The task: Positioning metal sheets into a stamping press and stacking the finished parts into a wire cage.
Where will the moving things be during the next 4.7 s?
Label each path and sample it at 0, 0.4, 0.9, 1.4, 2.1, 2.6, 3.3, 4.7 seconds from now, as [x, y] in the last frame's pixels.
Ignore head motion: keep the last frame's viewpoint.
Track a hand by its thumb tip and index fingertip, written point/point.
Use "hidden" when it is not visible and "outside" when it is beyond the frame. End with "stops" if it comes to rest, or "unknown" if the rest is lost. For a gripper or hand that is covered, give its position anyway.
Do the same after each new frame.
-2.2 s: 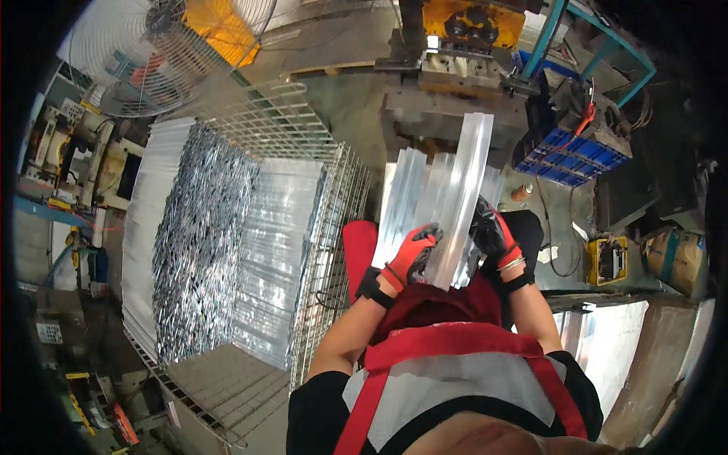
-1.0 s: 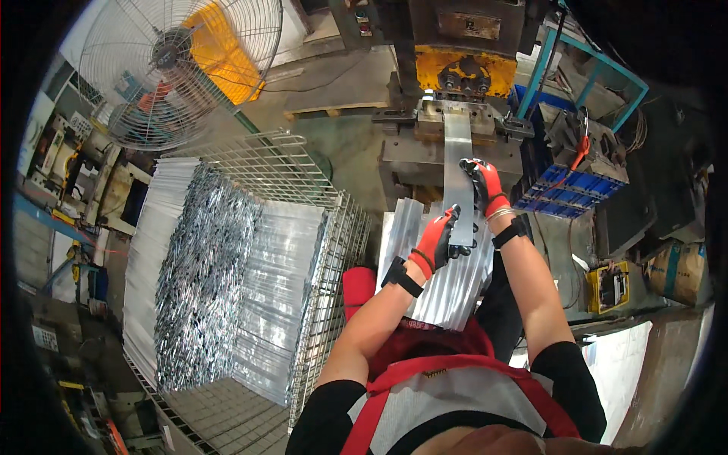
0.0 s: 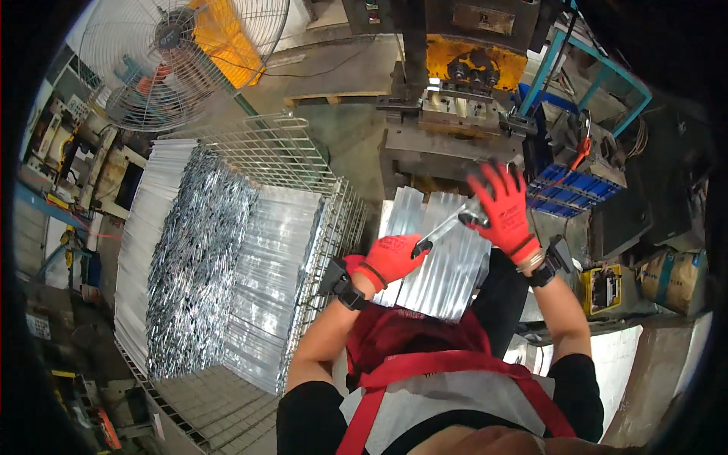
flat metal strip: [453, 220] [474, 196] [462, 168] [461, 168] [467, 198] hidden hidden hidden
left hand: [426, 252]/[420, 246] [418, 215]/[394, 185] [459, 204]/[470, 210] [457, 202]/[466, 204] [457, 248]/[460, 245] [392, 267]/[382, 267] [427, 286]/[414, 279] [439, 303]/[423, 270]
right hand: [473, 210]/[478, 182] [476, 196]/[481, 195] [470, 154]/[468, 156] [471, 153]/[467, 152] [486, 208]/[478, 197] [472, 256]/[460, 251] [476, 257]/[463, 254] [481, 253]/[474, 248]

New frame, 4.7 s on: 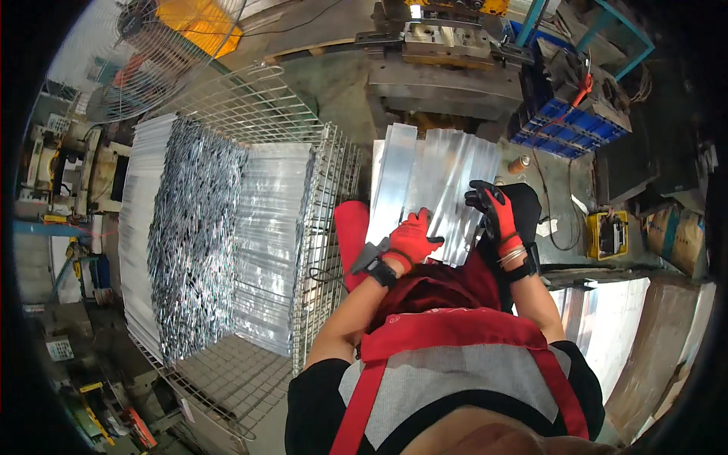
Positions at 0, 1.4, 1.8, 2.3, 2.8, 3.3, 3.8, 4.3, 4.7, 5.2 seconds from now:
flat metal strip: [430, 188] [453, 94] [453, 98] [453, 105] [450, 129] [468, 117] [454, 95] [453, 97] [449, 98] [451, 183]
left hand: [442, 245]/[422, 209] [445, 130]/[458, 136] [449, 135]/[457, 134] [447, 138]/[457, 138] [423, 183]/[415, 180] [410, 153]/[422, 149] [453, 138]/[461, 133] [465, 167]/[455, 136] [444, 140]/[453, 139] [440, 232]/[447, 220]
right hand: [483, 189]/[475, 184] [461, 83]/[454, 83] [461, 83]/[453, 83] [461, 88]/[454, 87] [469, 120]/[472, 86] [472, 99]/[473, 106] [462, 80]/[457, 79] [460, 80]/[456, 81] [462, 77]/[458, 78] [460, 174]/[440, 170]

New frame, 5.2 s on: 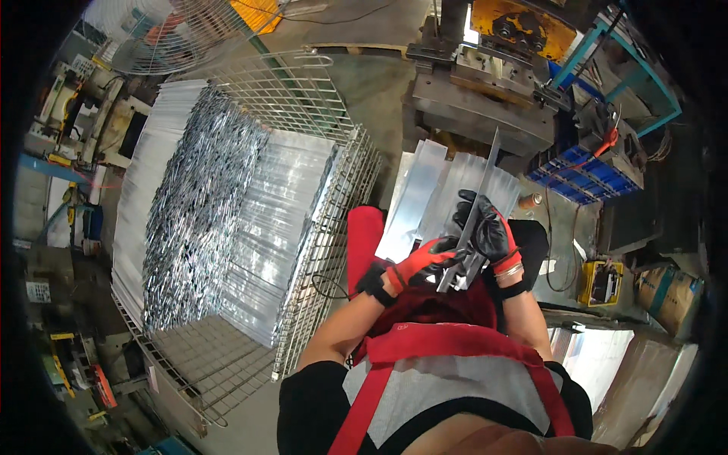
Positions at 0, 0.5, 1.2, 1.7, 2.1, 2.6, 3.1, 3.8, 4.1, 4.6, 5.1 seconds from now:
flat metal strip: hidden hidden [480, 207] [496, 139] [493, 131] [493, 128] [491, 139] [495, 157] [494, 132] stops
left hand: [456, 254]/[463, 244] [428, 243]/[404, 223] [462, 250]/[454, 243] [478, 184]/[489, 192] [481, 168]/[491, 172] [483, 168]/[490, 173] [470, 183]/[479, 186] [428, 182]/[430, 173] [485, 198]/[492, 170] [477, 163]/[485, 166] [480, 162]/[485, 168]
right hand: [485, 203]/[466, 195] [507, 221]/[492, 215] [500, 211]/[498, 202] [502, 122]/[500, 125] [501, 117]/[496, 114] [502, 117]/[495, 115] [500, 129]/[499, 125] [496, 148]/[498, 151] [501, 113]/[499, 118] [502, 112]/[495, 109] [501, 112]/[495, 113]

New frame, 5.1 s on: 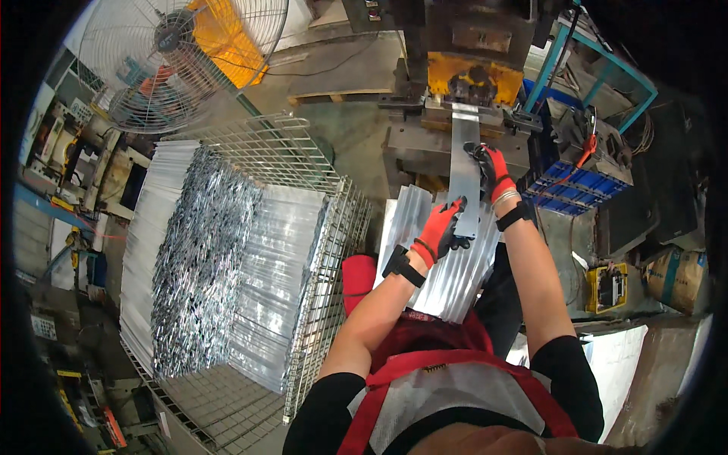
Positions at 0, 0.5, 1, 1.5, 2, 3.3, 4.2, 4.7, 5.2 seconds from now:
flat metal strip: [464, 169] [469, 219] hidden hidden hidden hidden hidden hidden hidden
flat metal strip: hidden hidden [401, 244] [429, 254] [451, 246] [466, 170] [466, 168] [459, 221] [475, 178]
left hand: [456, 202]/[463, 206] [453, 267]/[463, 259] [406, 274]/[390, 270] [442, 292]/[422, 278] [436, 288]/[432, 274] [460, 201]/[471, 205] [461, 201]/[472, 210] [422, 245]/[419, 222] [452, 220]/[464, 217]
right hand: [473, 147]/[468, 149] [497, 213]/[479, 206] [478, 248]/[469, 241] [487, 255]/[477, 251] [480, 250]/[472, 242] [476, 153]/[469, 151] [476, 153]/[469, 152] [477, 224]/[473, 206] [480, 158]/[483, 167]

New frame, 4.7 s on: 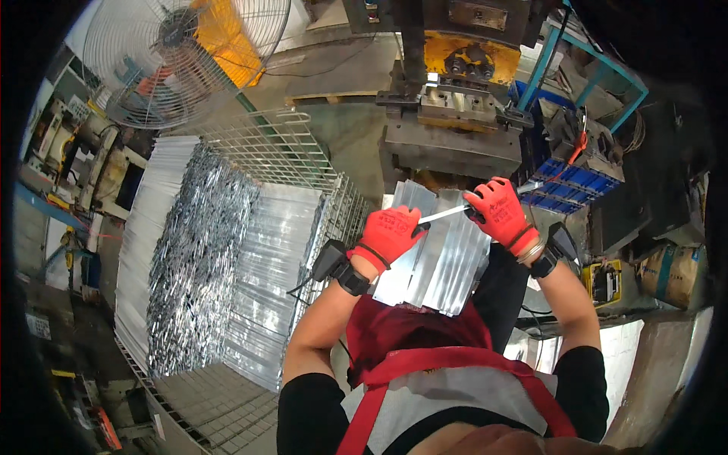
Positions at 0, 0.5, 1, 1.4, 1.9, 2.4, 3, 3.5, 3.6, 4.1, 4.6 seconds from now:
flat metal strip: [455, 210] [469, 171] [460, 160] [460, 161] [462, 163] [463, 232] hidden hidden hidden hidden hidden
flat metal strip: hidden hidden hidden hidden hidden hidden [419, 225] [424, 242] [433, 245] [463, 226] [466, 181]
left hand: [419, 234]/[416, 212] [448, 210]/[459, 209] [455, 191]/[468, 195] [454, 191]/[468, 196] [453, 196]/[466, 202] [447, 279]/[449, 273] [429, 285]/[400, 269] [437, 288]/[418, 272] [435, 284]/[422, 276] [435, 267]/[451, 263] [447, 219]/[469, 228]
right hand: [473, 214]/[468, 196] [474, 152]/[477, 161] [467, 145]/[462, 143] [469, 143]/[462, 142] [473, 144]/[468, 142] [473, 232]/[463, 222] [477, 238]/[458, 231] [493, 246]/[477, 240] [496, 244]/[478, 238] [475, 227]/[454, 220] [476, 173]/[478, 176]

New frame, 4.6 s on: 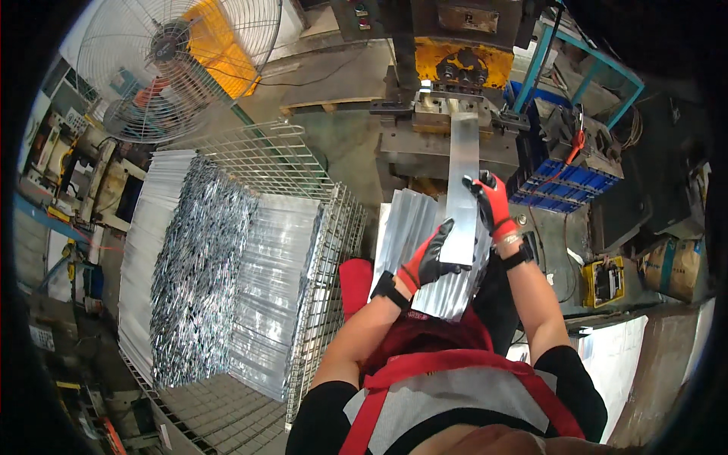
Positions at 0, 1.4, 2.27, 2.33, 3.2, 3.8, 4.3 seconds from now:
flat metal strip: [463, 189] [457, 179] [460, 172] [461, 167] [457, 172] [464, 239] hidden
left hand: [445, 227]/[467, 235] [444, 220]/[453, 226] [457, 215]/[470, 220] [456, 208]/[469, 213] [452, 205]/[458, 211] [447, 272]/[444, 276] [407, 278]/[393, 276]
right hand: [473, 180]/[475, 183] [468, 171]/[474, 164] [465, 152]/[463, 155] [464, 148]/[460, 150] [461, 148]/[457, 147] [480, 226]/[468, 220] [482, 252]/[473, 246]

